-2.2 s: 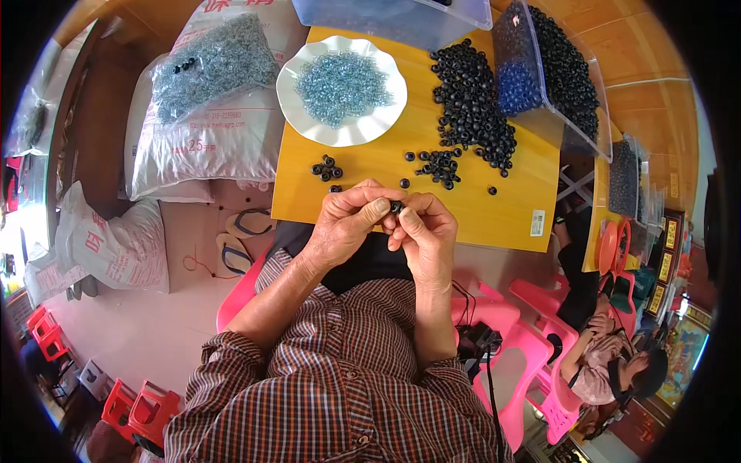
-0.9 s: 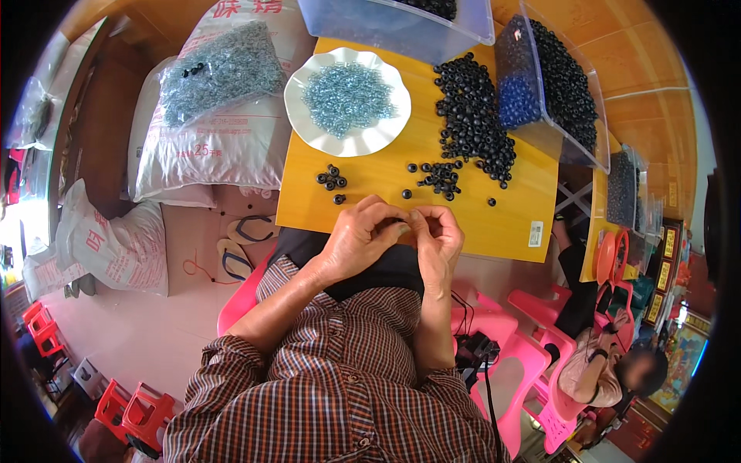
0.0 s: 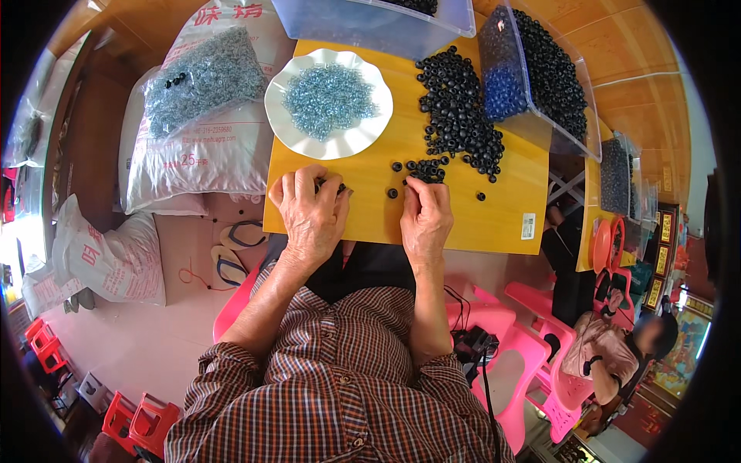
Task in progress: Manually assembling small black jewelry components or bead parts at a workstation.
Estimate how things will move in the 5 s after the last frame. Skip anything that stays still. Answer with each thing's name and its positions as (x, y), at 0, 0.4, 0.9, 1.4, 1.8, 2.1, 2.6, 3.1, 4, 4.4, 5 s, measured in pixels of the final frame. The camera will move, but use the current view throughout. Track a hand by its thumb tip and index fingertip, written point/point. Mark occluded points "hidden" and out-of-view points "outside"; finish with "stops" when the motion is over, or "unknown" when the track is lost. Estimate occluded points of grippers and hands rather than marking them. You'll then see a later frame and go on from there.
round black bead: (393, 193) (393, 193) (389, 190) (385, 200) (385, 203) (387, 206) (388, 207) (388, 208) (384, 204) (388, 210) (382, 206)
small black cap: (406, 182) (405, 183) (420, 196) (417, 204) (404, 208) (399, 210) stops
left hand: (342, 194)/(337, 181) (362, 208)/(361, 194) (388, 210)/(398, 189) (382, 202)/(389, 192) (373, 204)/(387, 190) (374, 206)/(389, 194) (375, 207)/(388, 195) (377, 209)/(389, 196) (372, 209)/(381, 190) (381, 221)/(386, 200) (370, 203)/(383, 196)
right hand: (413, 190)/(413, 181) (410, 189)/(410, 182) (423, 199)/(423, 187) (421, 206)/(418, 195) (410, 211)/(408, 201) (407, 213)/(404, 204) (403, 215)/(404, 206) (400, 217)/(401, 209) (408, 214)/(408, 207) stops

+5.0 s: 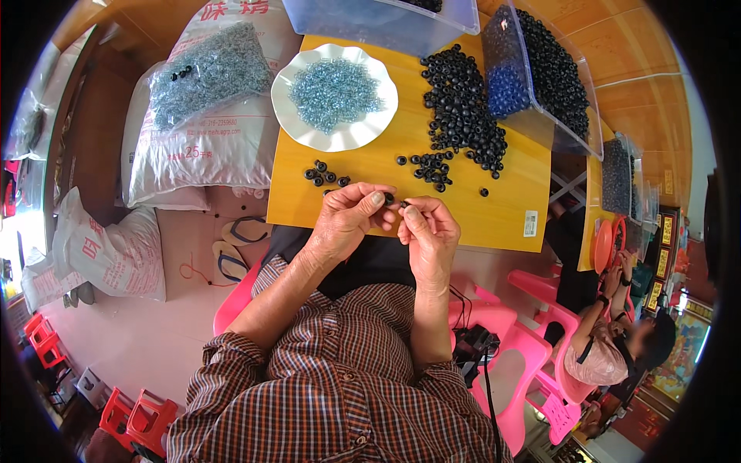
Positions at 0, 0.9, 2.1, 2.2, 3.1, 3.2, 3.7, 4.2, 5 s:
round black bead: (387, 199) (390, 201) (392, 209) (392, 209) (357, 177) (357, 176) (336, 168) (288, 151) (300, 147)
left hand: (375, 196)/(388, 189) (376, 199)/(389, 191) (383, 206)/(396, 201) (383, 205)/(395, 200) (342, 171)/(359, 164) (342, 172)/(359, 164) (316, 161)/(337, 155) (268, 149)/(290, 138) (283, 145)/(301, 134)
right hand: (411, 208)/(410, 202) (403, 207)/(402, 202) (398, 211)/(402, 214) (398, 210)/(402, 214) (394, 219)/(397, 213) (394, 220)/(397, 214) (387, 220)/(389, 214) (376, 211)/(377, 207) (333, 149)/(334, 129)

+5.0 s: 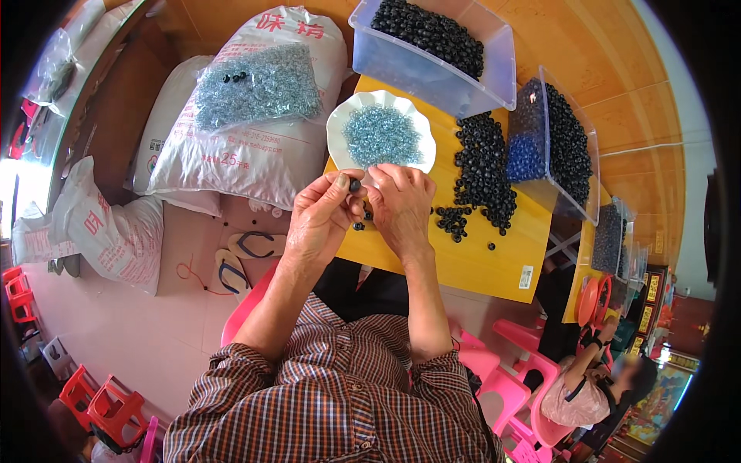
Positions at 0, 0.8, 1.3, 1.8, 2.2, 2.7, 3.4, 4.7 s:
left hand: (339, 179)/(356, 172) (344, 182)/(359, 179) (346, 181)/(362, 176) (347, 182)/(362, 177) (349, 183)/(363, 178) (349, 184)/(363, 181) (354, 187)/(365, 184) unknown
right hand: (372, 189)/(378, 172) (403, 186)/(398, 173) (411, 189)/(408, 183) (409, 187)/(399, 168) (408, 194)/(403, 182) (403, 201)/(388, 173) (425, 200)/(411, 181) (406, 196)/(392, 174)

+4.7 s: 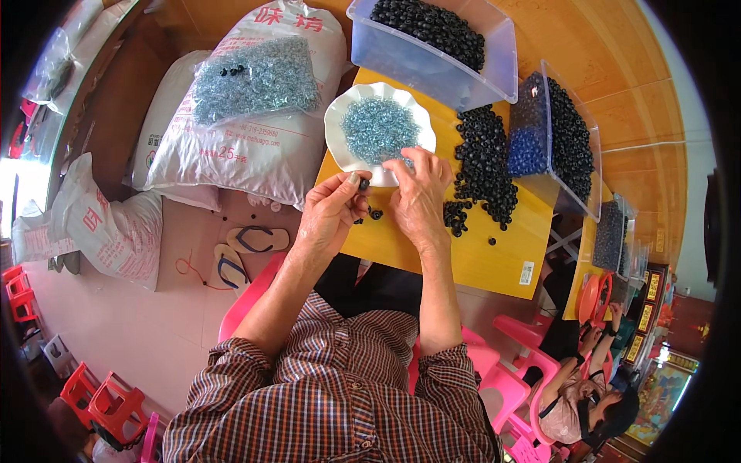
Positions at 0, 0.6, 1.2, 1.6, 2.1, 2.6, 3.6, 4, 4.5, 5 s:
right hand: (405, 189)/(391, 167) (408, 193)/(405, 174) (409, 189)/(393, 162) (409, 188)/(399, 175) (416, 194)/(415, 189) (411, 216)/(414, 212) (404, 198)/(397, 176) (385, 187)/(381, 160) (388, 185)/(379, 162) (394, 185)/(383, 172)

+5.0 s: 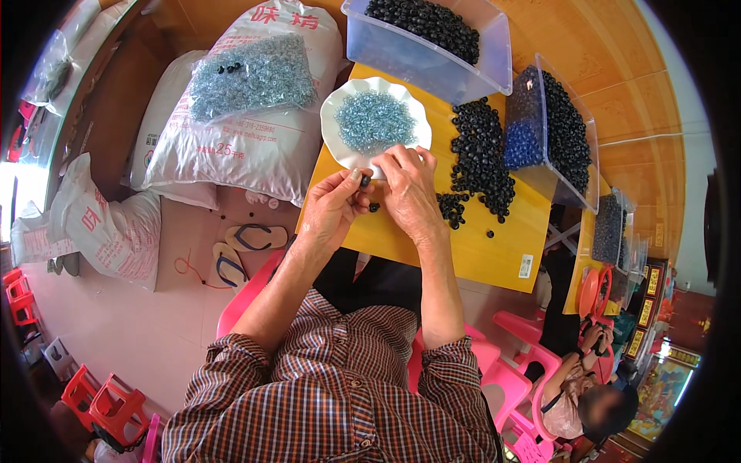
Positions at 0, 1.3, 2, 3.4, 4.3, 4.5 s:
round black bead: (365, 179) (364, 180) (377, 190) (405, 222) stops
left hand: (354, 174)/(368, 172) (354, 175)/(365, 177) (364, 182)/(380, 181) (397, 217)/(410, 212) stops
right hand: (390, 178)/(380, 164) (423, 205)/(423, 197) (405, 226)/(408, 222) (415, 235)/(420, 225) (416, 233)/(417, 226) (411, 232)/(414, 226)

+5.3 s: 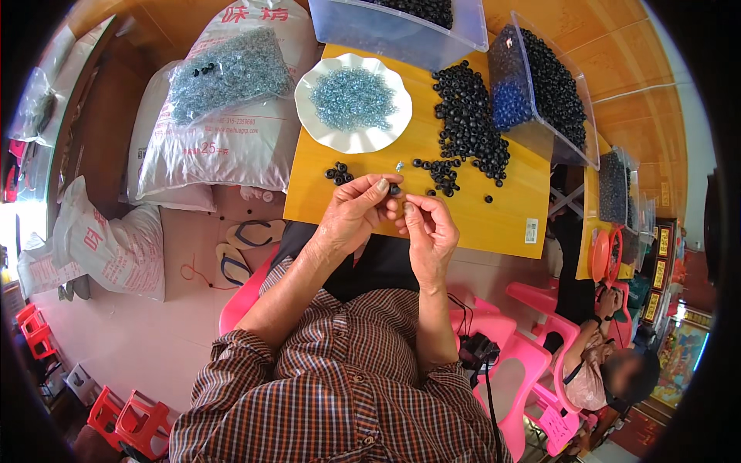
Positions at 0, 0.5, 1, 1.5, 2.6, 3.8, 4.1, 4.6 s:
round black bead: (394, 189) (401, 199) (403, 201) (405, 203) (398, 194) (373, 168) (385, 178) (407, 201)
small black cap: hidden hidden hidden hidden (419, 194) (391, 195) hidden hidden
tiny clear blue piece: (395, 175) (395, 175) (395, 175) (395, 175) (395, 175) (395, 175) (419, 203) (416, 204)
left hand: (382, 182)/(397, 178) (394, 206)/(403, 187) (398, 212)/(405, 193) (399, 215)/(408, 195) (393, 203)/(401, 184) (362, 171)/(376, 155) (373, 180)/(388, 166) (396, 201)/(407, 188)
right hand: (409, 206)/(408, 199) (412, 209)/(412, 199) (413, 210)/(413, 200) (414, 209)/(413, 205) (422, 203)/(419, 196) (405, 203)/(406, 197) (426, 204)/(422, 194) (425, 208)/(423, 202)

